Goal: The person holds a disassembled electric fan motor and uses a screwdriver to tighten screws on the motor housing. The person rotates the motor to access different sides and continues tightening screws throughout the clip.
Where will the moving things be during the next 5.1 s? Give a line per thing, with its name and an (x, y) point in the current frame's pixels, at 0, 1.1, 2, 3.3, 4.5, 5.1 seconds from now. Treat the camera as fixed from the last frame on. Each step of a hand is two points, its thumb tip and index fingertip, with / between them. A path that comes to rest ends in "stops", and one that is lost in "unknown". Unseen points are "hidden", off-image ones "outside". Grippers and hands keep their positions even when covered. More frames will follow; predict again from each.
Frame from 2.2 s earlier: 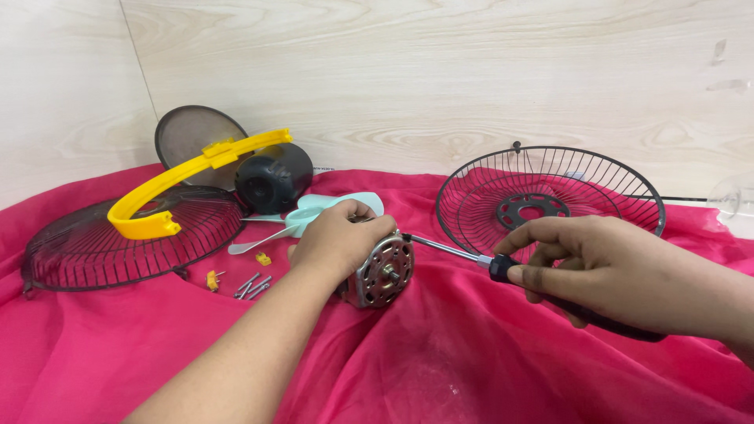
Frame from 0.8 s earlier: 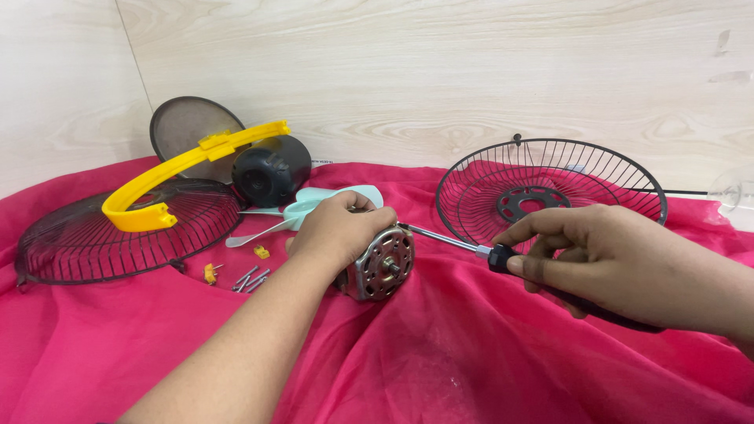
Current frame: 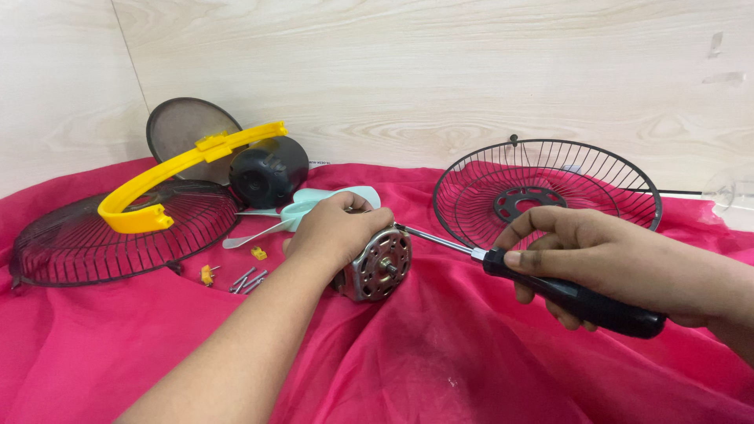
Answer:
right hand: (506, 254)/(509, 258) (508, 255)/(514, 261) (499, 267)/(515, 288) (498, 261)/(520, 286) (498, 284)/(503, 261) (500, 291)/(509, 262)

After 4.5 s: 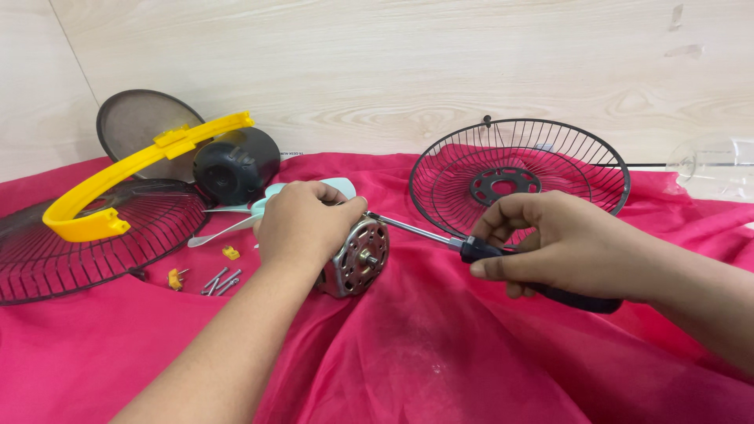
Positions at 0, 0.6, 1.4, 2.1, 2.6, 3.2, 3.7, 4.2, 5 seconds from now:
right hand: (471, 267)/(476, 244) (473, 273)/(482, 244) (478, 247)/(489, 263) (468, 244)/(483, 262) (475, 256)/(478, 219) (471, 282)/(478, 238) (465, 250)/(465, 239) (482, 266)/(482, 257) (490, 262)/(488, 253)

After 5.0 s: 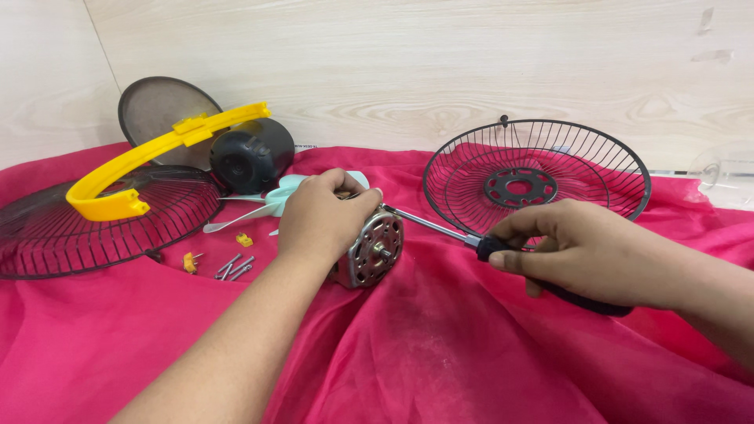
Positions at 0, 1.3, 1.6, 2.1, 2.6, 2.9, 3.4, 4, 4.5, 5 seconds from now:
right hand: (503, 262)/(501, 252) (498, 254)/(466, 224) (494, 257)/(481, 234) (501, 262)/(486, 241) (505, 246)/(480, 232) (508, 226)/(482, 240) (492, 279)/(498, 243) (482, 263)/(497, 249) (490, 236)/(500, 272) (485, 246)/(497, 262)

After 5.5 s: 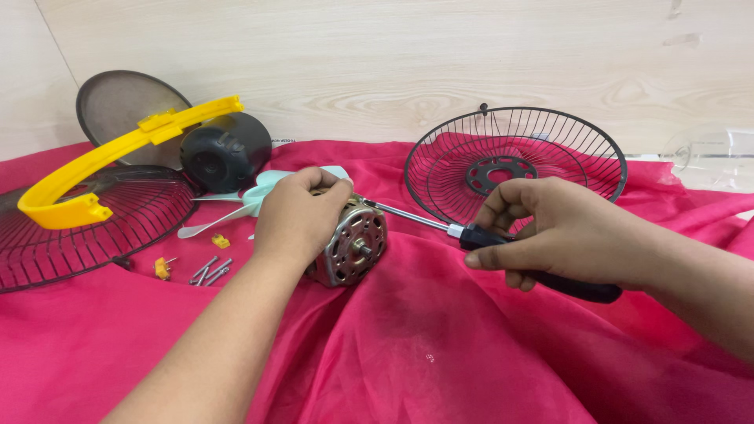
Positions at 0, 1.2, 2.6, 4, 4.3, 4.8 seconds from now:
right hand: (466, 258)/(476, 235) (464, 271)/(480, 235) (467, 269)/(491, 241) (467, 253)/(480, 237) (457, 241)/(468, 245) (465, 231)/(487, 257)

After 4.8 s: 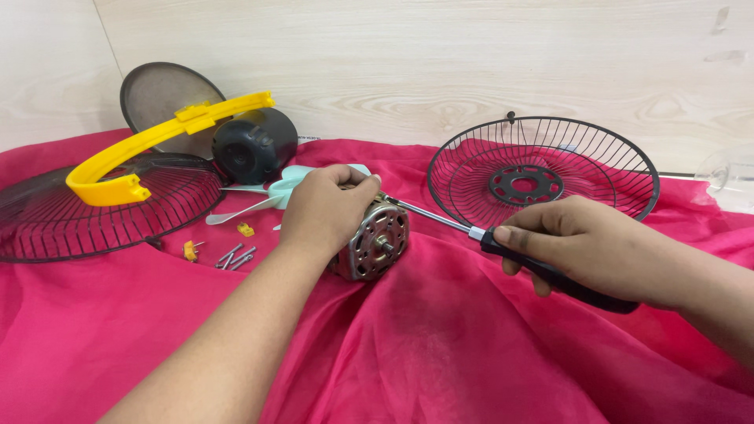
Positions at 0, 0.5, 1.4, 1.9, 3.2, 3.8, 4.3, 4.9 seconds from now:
right hand: (493, 235)/(513, 263) (492, 259)/(498, 242) (494, 232)/(491, 222) (496, 263)/(500, 232) (495, 267)/(500, 229) (488, 262)/(504, 234) (486, 235)/(498, 257) (486, 231)/(505, 271)

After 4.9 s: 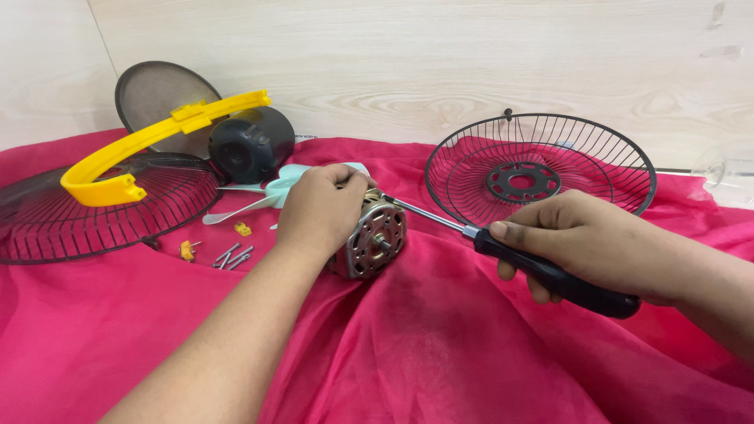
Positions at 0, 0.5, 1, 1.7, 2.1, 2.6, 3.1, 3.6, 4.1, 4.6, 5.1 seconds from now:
metal fan motor: (370, 237) (370, 238) (370, 235) (377, 235) (377, 235) (382, 237) stops
black-handled screwdriver: (514, 254) (513, 252) (514, 249) (509, 242) (516, 250) (518, 248) (519, 257) (516, 254) (523, 256) (525, 267) (531, 273)
left hand: (361, 176)/(364, 183) (363, 176)/(364, 181) (363, 176)/(367, 183) (375, 176)/(369, 183) (376, 175)/(370, 181) (374, 178)/(370, 178) (362, 172)/(368, 174) (363, 176)/(374, 184) (369, 178)/(373, 184) (379, 177)/(374, 184) (410, 230)/(370, 171)
right hand: (482, 227)/(502, 267) (493, 248)/(503, 248) (481, 257)/(491, 233) (491, 256)/(507, 243) (493, 218)/(495, 263) (514, 265)/(528, 239) (502, 223)/(495, 266) (493, 265)/(516, 250) (495, 223)/(500, 257) (481, 282)/(477, 233) (508, 288)/(494, 249)

